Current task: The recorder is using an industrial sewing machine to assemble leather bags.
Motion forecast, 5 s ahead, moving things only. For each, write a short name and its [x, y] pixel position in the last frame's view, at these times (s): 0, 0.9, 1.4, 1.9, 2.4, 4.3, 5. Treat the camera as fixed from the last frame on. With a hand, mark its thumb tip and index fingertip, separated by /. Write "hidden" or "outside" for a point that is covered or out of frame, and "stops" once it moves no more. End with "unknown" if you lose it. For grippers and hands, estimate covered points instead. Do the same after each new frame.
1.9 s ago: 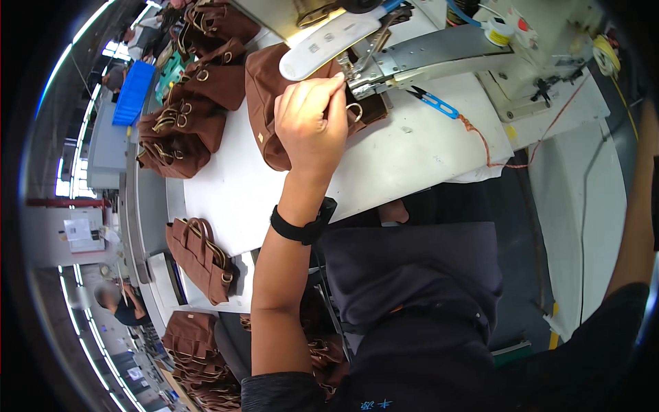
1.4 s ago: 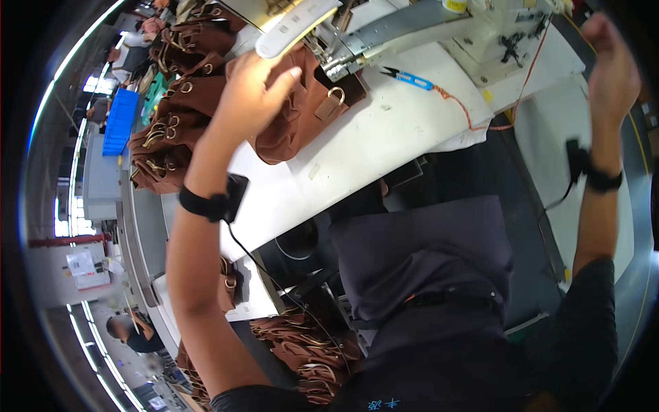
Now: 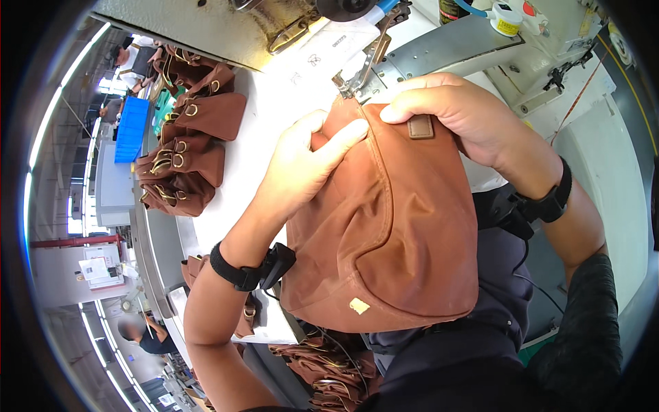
brown leather bag: [381, 216] [379, 199] [375, 198] [373, 198] [377, 197] [337, 188] [297, 156]
left hand: [361, 126]/[351, 137] [364, 114]/[353, 122] [360, 110]/[327, 127] [353, 107]/[342, 113] [354, 105]/[338, 119] [336, 103]/[328, 61] [371, 162]/[343, 107]
right hand: [388, 109]/[375, 117] [393, 87]/[388, 71] [378, 85]/[387, 81] [372, 85]/[381, 82] [379, 77]/[380, 76] [380, 89]/[387, 83] [366, 93]/[387, 142]

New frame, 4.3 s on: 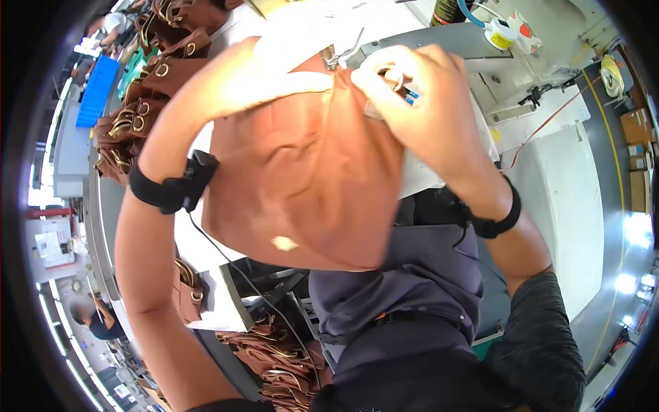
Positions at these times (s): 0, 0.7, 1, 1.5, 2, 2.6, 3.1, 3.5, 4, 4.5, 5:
brown leather bag: [304, 165] [268, 125] [258, 120] [257, 125] [258, 117] [262, 123] [261, 113] [267, 112] [268, 112] [269, 111] [262, 104]
left hand: [317, 78]/[317, 37] [339, 144]/[325, 82] [340, 146]/[334, 87] [338, 145]/[328, 84] [335, 147]/[314, 83] [340, 151]/[316, 92] [331, 124]/[310, 79] [341, 104]/[322, 87] [324, 111]/[316, 101] [331, 110]/[322, 107] [319, 83]/[313, 82]
right hand: [367, 71]/[375, 67] [353, 71]/[362, 125] [337, 61]/[355, 113] [349, 92]/[353, 125] [335, 106]/[317, 93] [360, 105]/[355, 125] [362, 101]/[343, 98] [366, 115]/[350, 91] [345, 113]/[331, 122] [348, 109]/[335, 116] [346, 89]/[337, 100]

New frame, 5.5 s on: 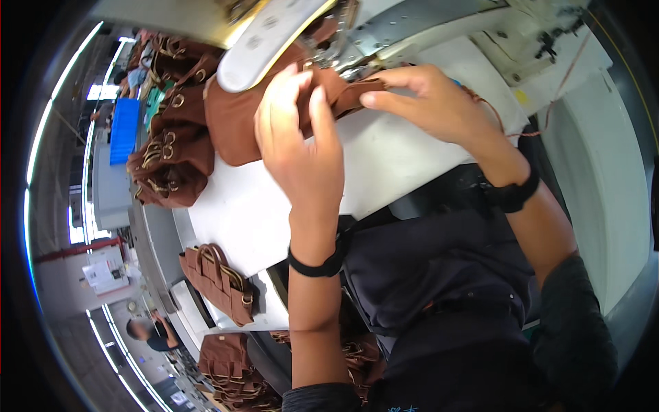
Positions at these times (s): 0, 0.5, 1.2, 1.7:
brown leather bag: [270, 111] [272, 114] [266, 102] [252, 94]
left hand: [318, 93]/[307, 77] [340, 130]/[334, 94] [332, 116]/[329, 76] [326, 111]/[329, 81]
right hand: [365, 102]/[354, 95] [358, 103]/[341, 103] [361, 68]/[354, 86] [358, 38]/[340, 49]

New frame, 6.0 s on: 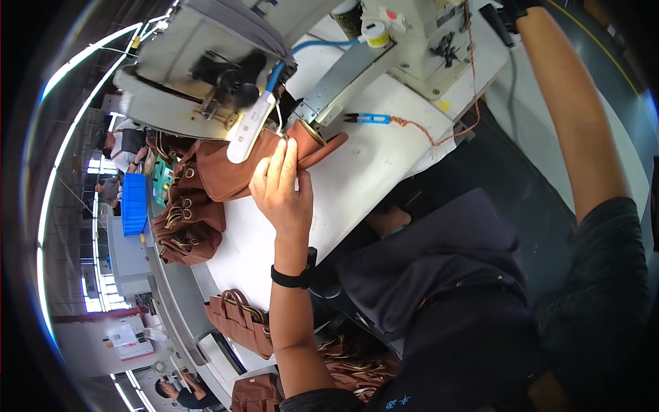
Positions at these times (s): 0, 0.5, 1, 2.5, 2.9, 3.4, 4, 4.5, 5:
brown leather bag: [252, 163] [252, 163] [283, 142] [283, 141] [284, 140] [283, 137] stops
left hand: [295, 168]/[292, 141] [341, 158]/[267, 153] [283, 163]/[272, 139] [297, 162]/[292, 152] [297, 162]/[290, 152] [298, 161]/[292, 148] stops

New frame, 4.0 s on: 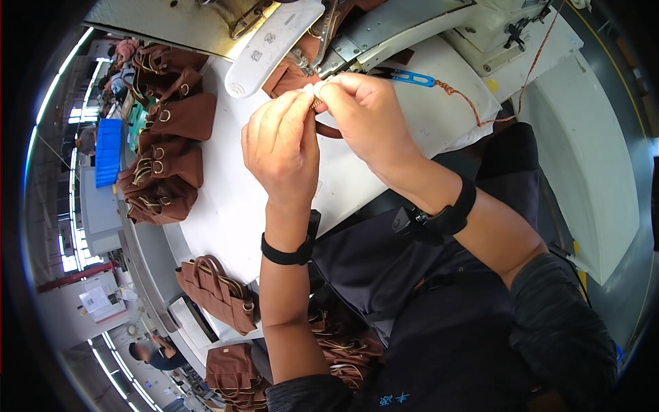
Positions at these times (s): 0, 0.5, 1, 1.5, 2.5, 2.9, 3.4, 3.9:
left hand: [312, 107]/[311, 93] [309, 103]/[311, 88] [312, 104]/[311, 88] [317, 105]/[312, 93] [306, 94]/[304, 82] [308, 92]/[304, 78] stops
right hand: [320, 86]/[319, 110] [329, 83]/[321, 108] [323, 91]/[320, 112] [323, 98]/[324, 106] [326, 85]/[320, 98] [319, 57]/[324, 72] [318, 55]/[336, 74] [316, 52]/[312, 59]

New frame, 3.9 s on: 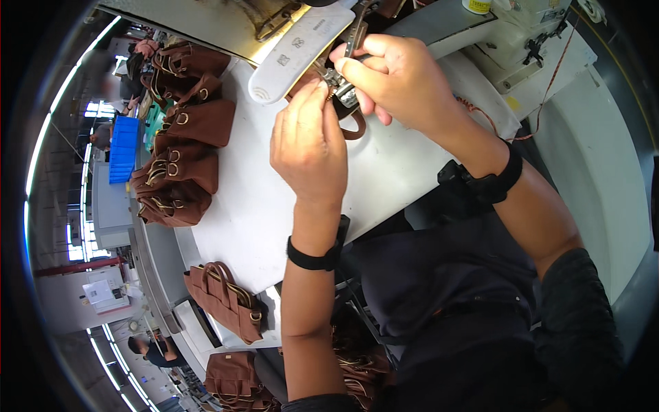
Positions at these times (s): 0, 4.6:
left hand: [327, 100]/[324, 85] [308, 132]/[299, 71]

